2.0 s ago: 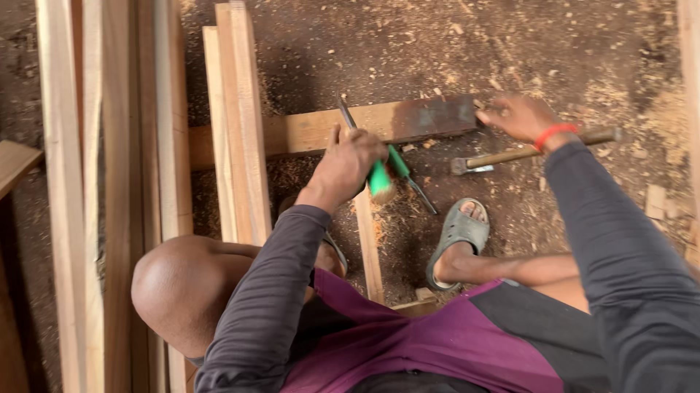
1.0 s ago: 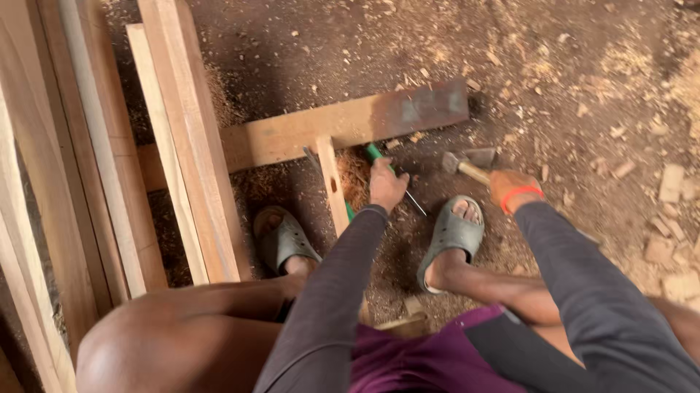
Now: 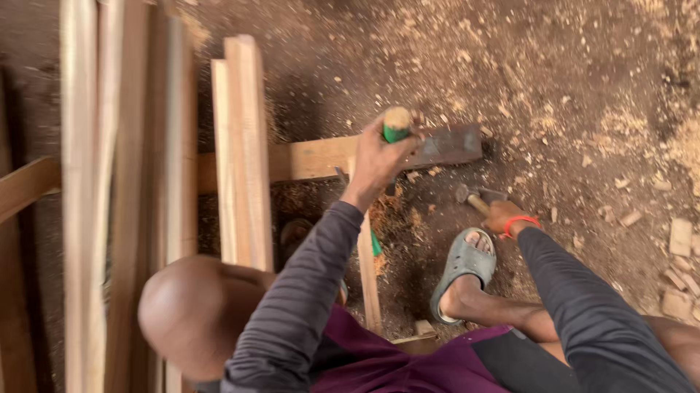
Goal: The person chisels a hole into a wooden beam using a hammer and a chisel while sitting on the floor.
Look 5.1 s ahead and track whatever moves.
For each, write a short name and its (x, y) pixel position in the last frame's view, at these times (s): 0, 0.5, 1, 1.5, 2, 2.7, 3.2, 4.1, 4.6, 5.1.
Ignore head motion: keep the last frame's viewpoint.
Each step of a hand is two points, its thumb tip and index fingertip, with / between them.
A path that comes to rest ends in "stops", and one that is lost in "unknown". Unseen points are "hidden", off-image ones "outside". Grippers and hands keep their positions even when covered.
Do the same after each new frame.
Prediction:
hammer with wedge-shaped steel head: (487, 207) (495, 122) (564, 232) (648, 291) (443, 257) (485, 205) (492, 197) (494, 199) (495, 203) (492, 209)
chisel with dark green handle: (395, 133) (356, 155) (372, 160) (383, 180) (365, 212) (336, 209) (346, 195) (373, 144) (380, 164) (388, 170)
left hand: (418, 139)/(411, 121) (386, 134)/(371, 134) (394, 160)/(380, 148) (402, 190)/(398, 181) (382, 204)/(385, 186) (342, 185)/(344, 195) (359, 188)/(355, 197) (398, 134)/(388, 136) (410, 168)/(398, 167) (406, 177)/(403, 171)
right hand: (481, 224)/(492, 219) (480, 158)/(493, 159) (503, 230)/(565, 159) (616, 328)/(608, 187) (375, 258)/(381, 227) (466, 200)/(480, 173) (477, 198)/(486, 174) (467, 193)/(475, 171) (471, 196)/(478, 175) (463, 202)/(472, 181)

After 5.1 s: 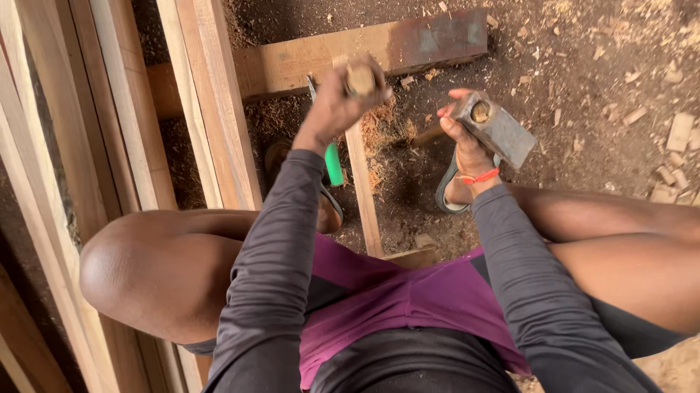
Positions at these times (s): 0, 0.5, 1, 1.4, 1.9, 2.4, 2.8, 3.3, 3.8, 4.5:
hammer with wedge-shaped steel head: (476, 126) (474, 122) (470, 122) (466, 119) (412, 89) (425, 95) (443, 85) (490, 99) (495, 99) (500, 98)
chisel with bright green handle: (329, 151) (329, 151) (329, 151) (329, 151) (329, 151) (329, 151) (329, 151) (329, 151) (329, 151) (324, 130)
chisel with dark green handle: (360, 84) (370, 74) (380, 93) (351, 67) (344, 87) (351, 95) (354, 96) (394, 86) (396, 90) (391, 96)
left hand: (381, 92)/(378, 85) (403, 85)/(391, 71) (401, 102)/(394, 90) (371, 88)/(367, 58) (371, 121)/(363, 71) (371, 112)/(362, 79) (376, 109)/(373, 97) (425, 143)/(440, 144) (408, 112)/(420, 103) (327, 134)/(331, 133)
right hand: (445, 120)/(456, 94) (440, 119)/(451, 93) (436, 119)/(447, 94) (432, 119)/(442, 93) (340, 115)/(351, 65) (355, 115)/(372, 82) (370, 106)/(389, 40) (468, 82)/(485, 62) (468, 80)/(487, 60) (476, 74)/(498, 53)

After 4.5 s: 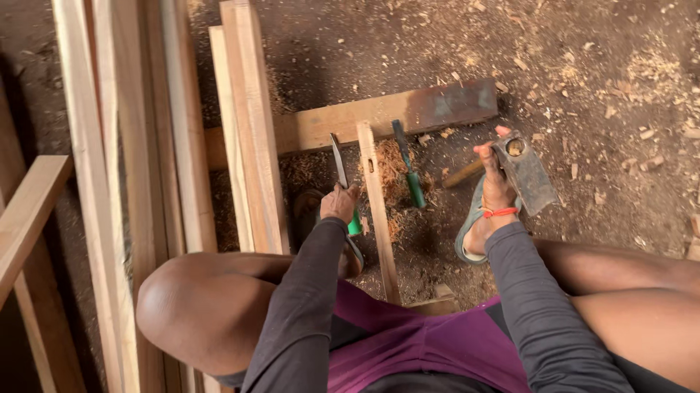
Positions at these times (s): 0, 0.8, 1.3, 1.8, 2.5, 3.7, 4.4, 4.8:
hammer with wedge-shaped steel head: (509, 167) (512, 164) (514, 165) (513, 165) (514, 165) (499, 164) (447, 137) (445, 141)
chisel with bright green handle: (346, 194) (357, 135) (345, 137) (354, 140) (352, 143) (365, 146) stops
left hand: (349, 195)/(353, 193) (370, 120)/(365, 115) (359, 102)/(351, 107) (376, 117)/(371, 121) (376, 119)/(371, 122) (394, 129)/(375, 110) (397, 144)/(386, 126) (391, 145)/(385, 124)
right hand: (483, 147)/(503, 127) (489, 142)/(506, 127) (492, 143)/(506, 128) (491, 143)/(506, 129) (490, 146)/(504, 131) (477, 152)/(491, 131) (361, 162)/(392, 132) (354, 163)/(370, 129)

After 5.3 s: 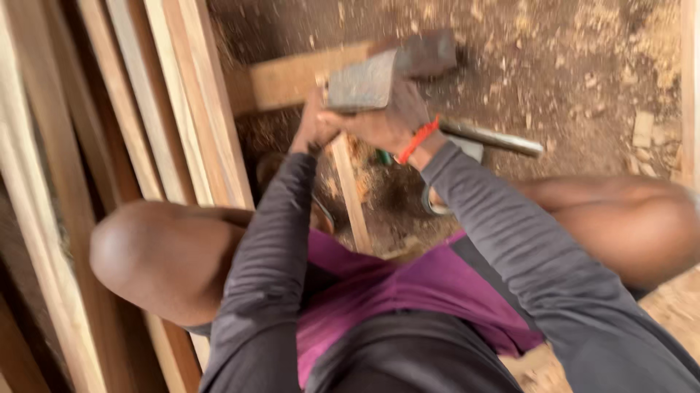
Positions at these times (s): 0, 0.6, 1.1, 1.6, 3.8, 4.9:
hammer with wedge-shaped steel head: (399, 100) (402, 94) (457, 117) (456, 114) (374, 81) (351, 67)
chisel with bright green handle: (326, 96) (333, 97) (313, 83) (312, 74) (320, 84) (306, 86)
left hand: (321, 83)/(337, 84) (350, 106)/(346, 89) (329, 67)/(323, 68) (338, 63)/(328, 56) (326, 55)/(327, 68) (327, 84)/(324, 79)
right hand: (324, 120)/(340, 87) (332, 121)/(342, 89) (417, 112)/(427, 83) (422, 105)/(435, 84) (350, 102)/(360, 93) (302, 101)/(329, 86)

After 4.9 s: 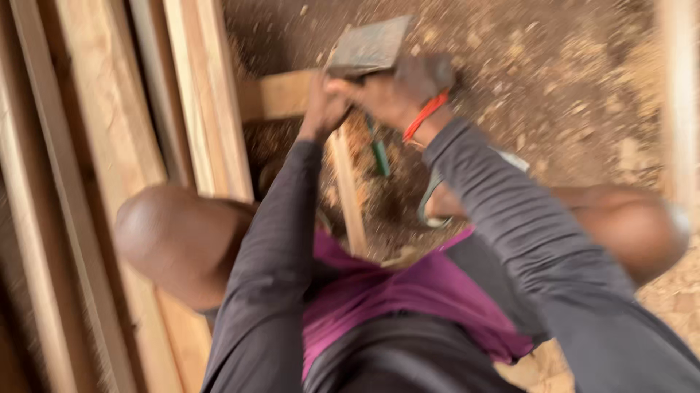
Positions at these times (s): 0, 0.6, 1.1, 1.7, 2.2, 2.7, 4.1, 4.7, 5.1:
hammer with wedge-shaped steel head: (388, 66) (460, 19) (411, 36) (394, 87) (389, 100) (471, 19) (443, 49) (395, 99) (390, 104)
chisel with bright green handle: (331, 85) (344, 92) (340, 96) (340, 112) (331, 101) (338, 100) (342, 106) (334, 104) (326, 106)
left hand: (352, 84)/(349, 79) (363, 99)/(356, 91) (361, 108)/(357, 91) (370, 126)/(366, 96) (355, 113)/(355, 91) (357, 114)/(354, 100) (366, 109)/(361, 101) (365, 114)/(343, 82) (353, 110)/(337, 89)
right hand: (339, 96)/(362, 83) (332, 87)/(364, 81) (354, 88)/(357, 70) (340, 114)/(348, 91) (337, 114)/(347, 101) (379, 62)/(386, 40) (375, 83)/(380, 52) (343, 125)/(348, 97) (330, 123)/(342, 79)

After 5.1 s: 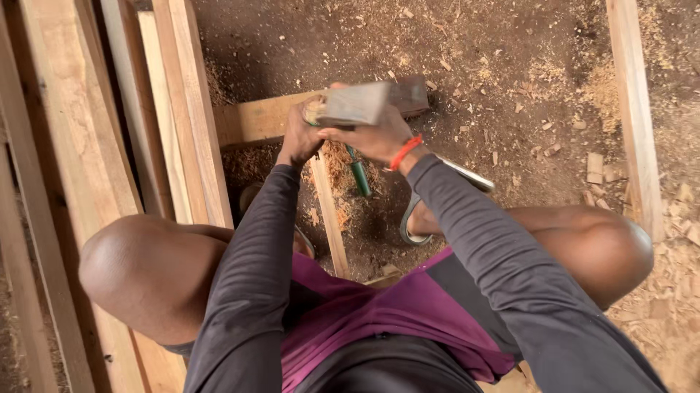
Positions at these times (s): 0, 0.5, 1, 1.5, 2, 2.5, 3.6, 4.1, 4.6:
hammer with wedge-shaped steel head: (377, 118) (429, 130) (470, 133) (472, 130) (473, 130) (469, 125) (464, 131) (466, 132) (458, 147)
chisel with bright green handle: (314, 117) (312, 138) (317, 86) (325, 92) (311, 116) (301, 140) stops
chisel with dark green handle: (357, 166) (357, 166) (357, 166) (357, 166) (357, 166) (357, 166) (390, 74) (317, 91) (306, 154)
narrow wooden beam with mortise hole: (325, 196) (325, 196) (325, 196) (325, 196) (325, 196) (325, 196) (325, 196) (336, 189) (330, 213)
left hand: (342, 122)/(325, 101) (338, 123)/(328, 126) (362, 72)/(340, 74) (358, 91)/(340, 83) (338, 123)/(328, 108) (313, 169)/(317, 144) (384, 103)/(368, 91) (394, 81)/(380, 57) (396, 102)/(381, 68)
right hand: (318, 137)/(330, 93) (405, 112)/(413, 91) (454, 106)/(456, 99) (450, 110)/(454, 102) (450, 110)/(454, 101) (446, 111)/(452, 100) (437, 117)/(444, 107) (443, 117)/(449, 109) (424, 138)/(438, 125)

